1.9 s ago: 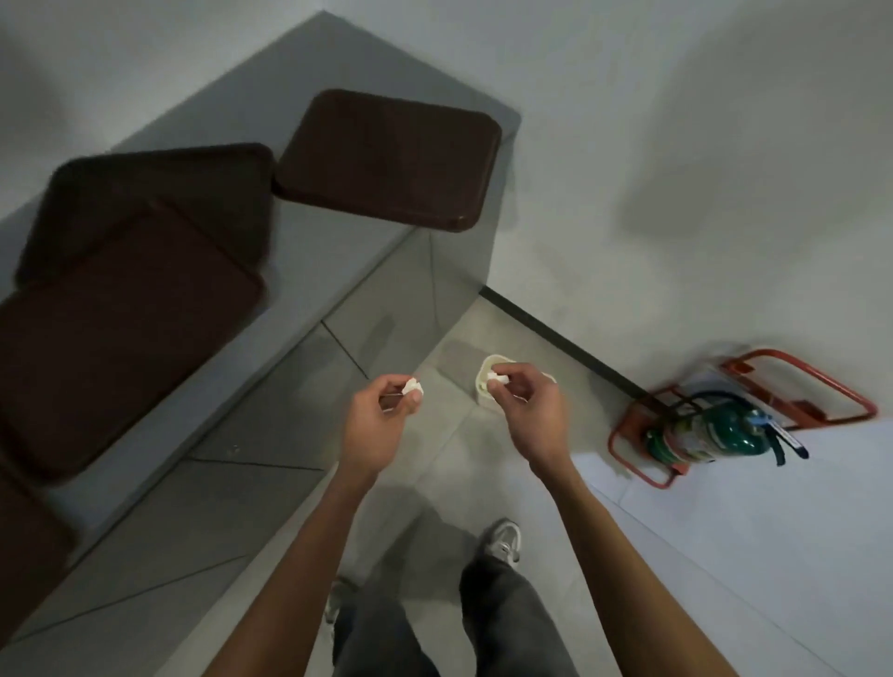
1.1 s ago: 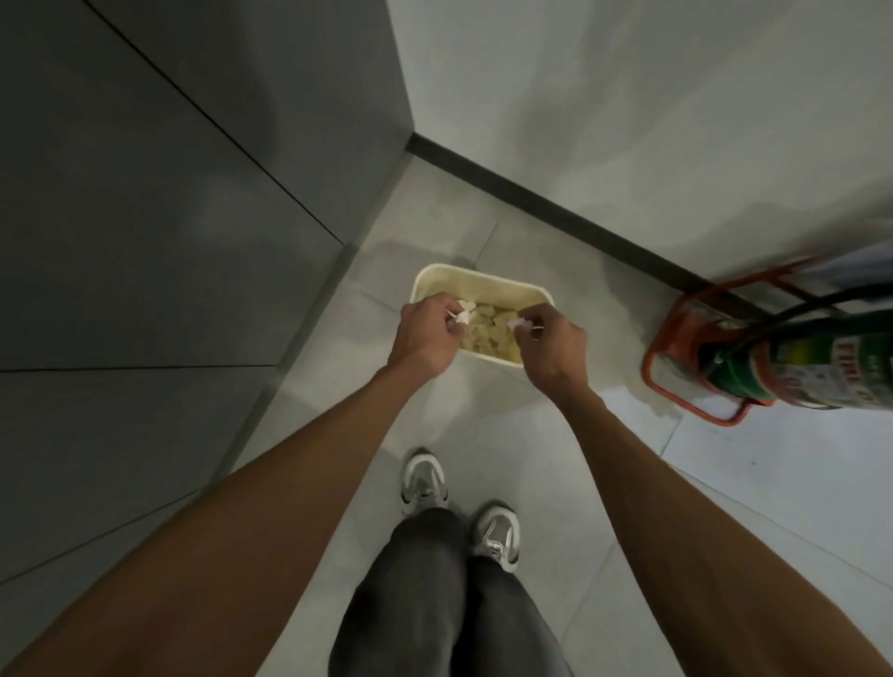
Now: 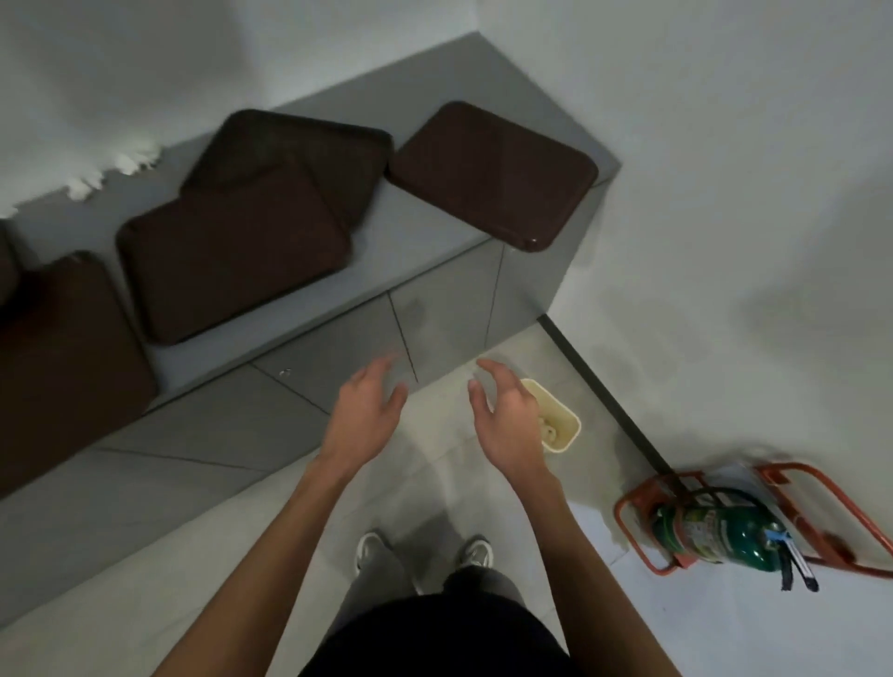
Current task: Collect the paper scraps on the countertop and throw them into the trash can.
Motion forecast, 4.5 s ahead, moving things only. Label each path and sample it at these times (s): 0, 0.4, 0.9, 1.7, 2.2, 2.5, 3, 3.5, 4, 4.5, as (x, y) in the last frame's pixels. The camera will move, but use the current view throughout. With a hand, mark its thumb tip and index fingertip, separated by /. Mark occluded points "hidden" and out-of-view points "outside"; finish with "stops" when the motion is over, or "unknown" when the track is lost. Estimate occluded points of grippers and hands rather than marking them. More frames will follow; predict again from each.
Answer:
crumpled white paper scrap: (7, 212) (7, 212) (7, 212) (7, 212) (7, 212) (26, 214) (58, 216) (119, 212) (354, 268) (528, 383)
crumpled white paper scrap: (78, 188) (78, 188) (78, 188) (78, 188) (94, 212) (110, 236) (82, 205) (142, 216) (408, 296) (565, 406)
left hand: (404, 384)/(394, 358) (175, 424)/(172, 398) outside outside outside outside (20, 211)/(36, 207) (107, 210)/(108, 209) (346, 266)/(354, 263) (527, 381)/(524, 375)
right hand: (477, 381)/(482, 364) (277, 394)/(286, 369) (72, 395)/(80, 377) (54, 208)/(47, 186) (110, 222)/(89, 210) (127, 242)/(97, 229) (72, 202)/(63, 198) (135, 212)/(126, 205) (412, 299)/(413, 296) (573, 405)/(571, 404)

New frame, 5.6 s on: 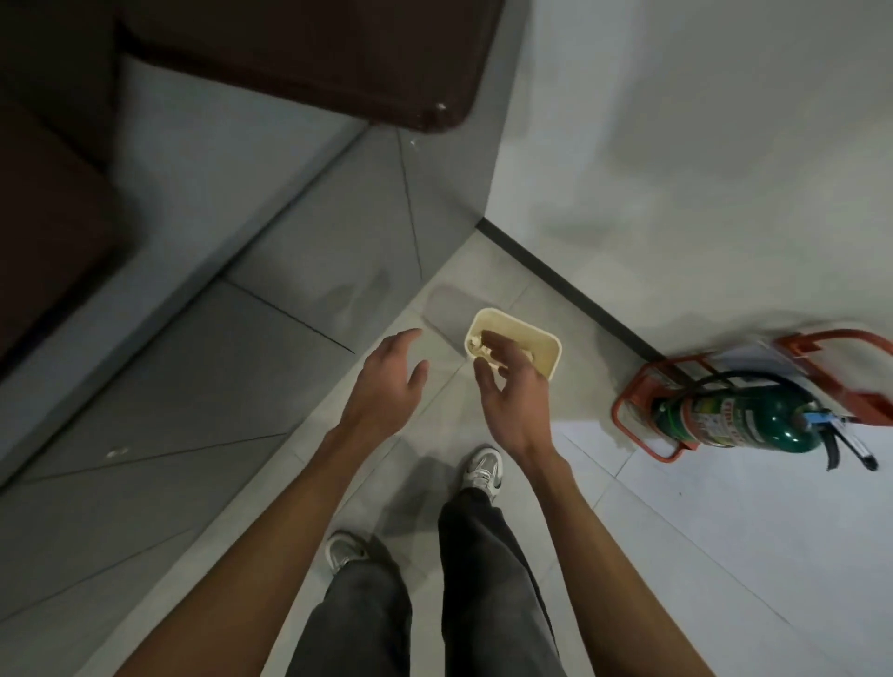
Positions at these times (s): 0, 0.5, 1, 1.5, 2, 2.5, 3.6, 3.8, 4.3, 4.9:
crumpled white paper scrap: outside outside outside outside outside outside outside outside (466, 299) (499, 344)
crumpled white paper scrap: outside outside outside outside outside outside outside outside (556, 302) (535, 350)
left hand: (422, 361)/(415, 331) outside outside outside outside outside outside outside (470, 296)/(473, 288) (502, 344)/(502, 344)
right hand: (479, 359)/(483, 336) outside outside outside outside outside outside outside (548, 303)/(545, 282) (535, 353)/(529, 341)

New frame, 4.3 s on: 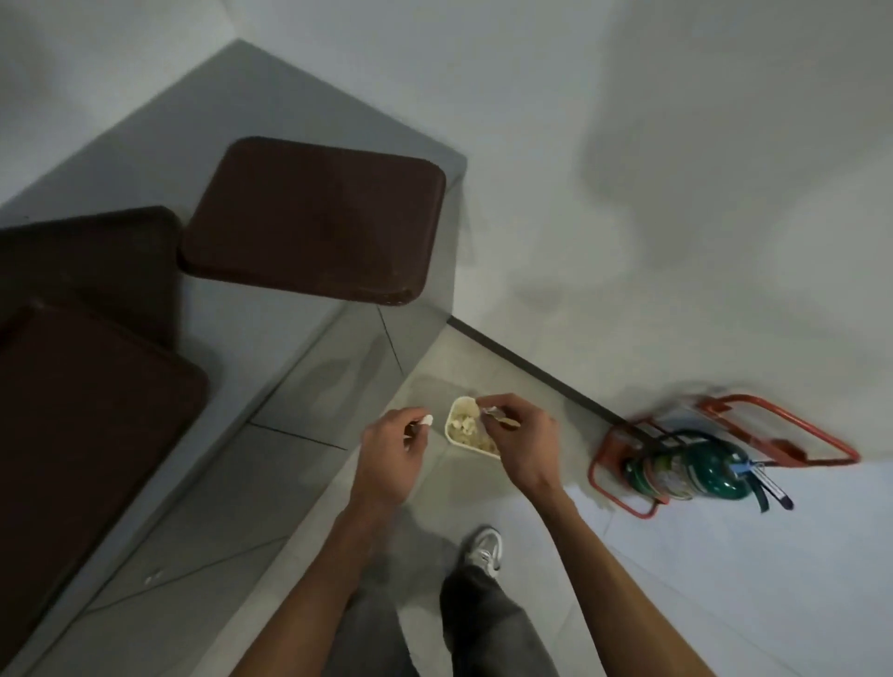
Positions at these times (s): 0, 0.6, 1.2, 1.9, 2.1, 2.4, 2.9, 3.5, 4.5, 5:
crumpled white paper scrap: (426, 420) (472, 429) hidden hidden hidden hidden hidden hidden hidden hidden
crumpled white paper scrap: (494, 413) (504, 429) hidden hidden hidden hidden hidden hidden hidden hidden
crumpled white paper scrap: outside outside outside outside outside outside outside outside outside (330, 443)
left hand: (427, 422)/(429, 414) (473, 431)/(473, 430) (464, 426)/(466, 411) (304, 516)/(295, 480) (167, 620)/(152, 582) outside outside outside outside (233, 434)/(228, 398)
right hand: (485, 418)/(480, 404) (503, 434)/(497, 424) (500, 437)/(492, 426) (399, 498)/(386, 486) (313, 553)/(291, 540) (136, 637)/(98, 636) outside outside outside (301, 453)/(312, 437)

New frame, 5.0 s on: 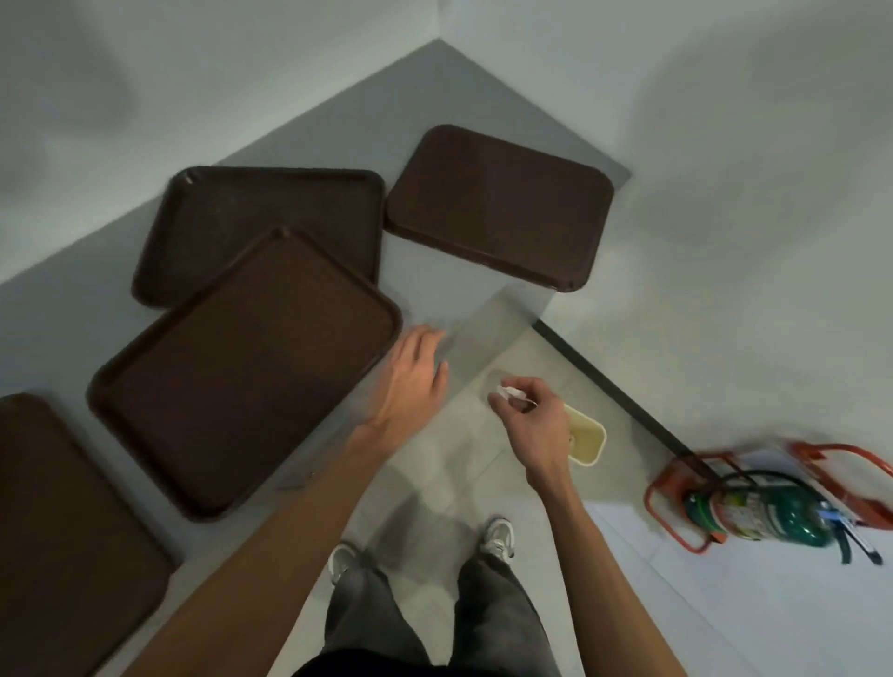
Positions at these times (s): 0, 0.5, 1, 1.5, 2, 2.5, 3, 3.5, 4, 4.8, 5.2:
crumpled white paper scrap: (511, 394) (575, 414) (558, 421) hidden hidden hidden hidden hidden hidden hidden hidden
left hand: (439, 368)/(436, 339) (496, 306)/(487, 269) (488, 305)/(485, 272) (486, 317)/(486, 271) (410, 421)/(397, 383) outside outside outside outside outside outside
right hand: (496, 394)/(505, 384) (577, 413)/(579, 408) (556, 427)/(560, 417) (567, 447)/(570, 444) (510, 461)/(508, 456) outside outside outside outside outside outside

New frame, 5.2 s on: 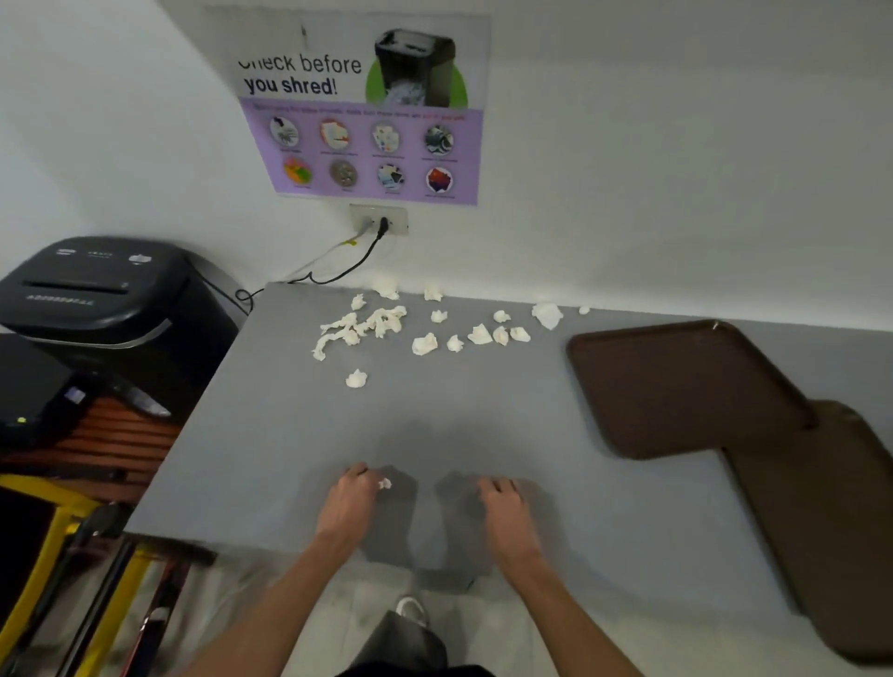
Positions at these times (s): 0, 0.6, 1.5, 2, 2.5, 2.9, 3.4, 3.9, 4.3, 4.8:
crumpled white paper scrap: (384, 483) outside outside outside outside hidden hidden hidden hidden hidden
left hand: (378, 493)/(383, 490) outside outside outside outside outside outside outside outside (676, 555)/(656, 536)
right hand: (487, 524)/(478, 500) outside outside outside outside outside outside outside outside (765, 496)/(753, 481)

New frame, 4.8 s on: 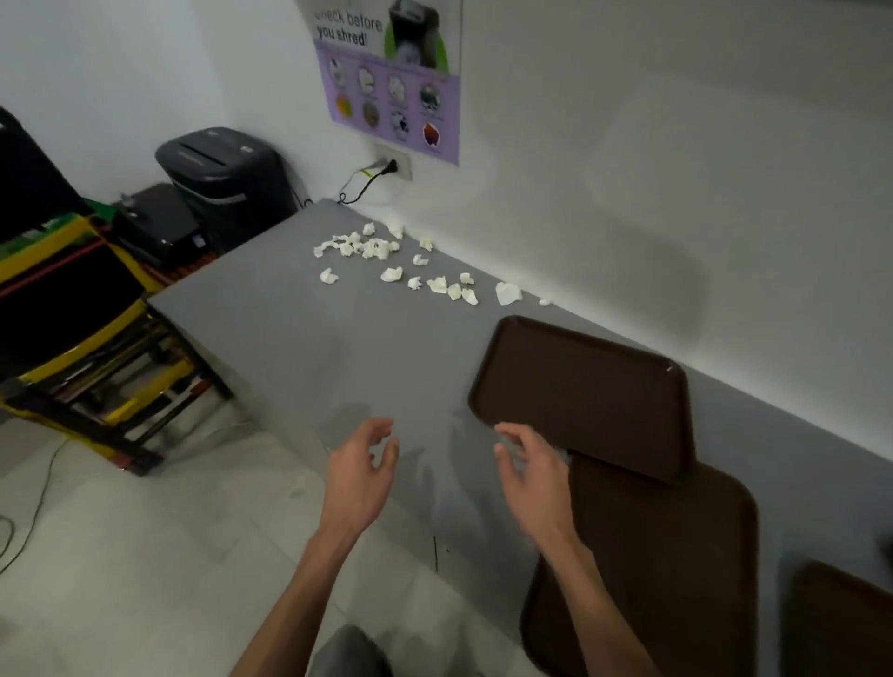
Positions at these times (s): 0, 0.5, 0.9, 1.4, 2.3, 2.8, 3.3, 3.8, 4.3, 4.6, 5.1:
crumpled white paper scrap: (392, 274) (392, 274) (385, 272) (385, 338) outside outside outside outside hidden hidden hidden
crumpled white paper scrap: (328, 276) (328, 276) (328, 276) (375, 336) (557, 563) outside outside outside hidden hidden hidden
left hand: (393, 440)/(392, 424) (319, 329)/(326, 323) (299, 272)/(305, 267) (316, 295)/(335, 287) (561, 575)/(573, 562) outside outside outside outside outside outside
right hand: (500, 446)/(499, 430) (392, 328)/(396, 316) (383, 280)/(379, 267) (385, 339)/(381, 336) outside/(628, 673) outside outside outside outside outside outside

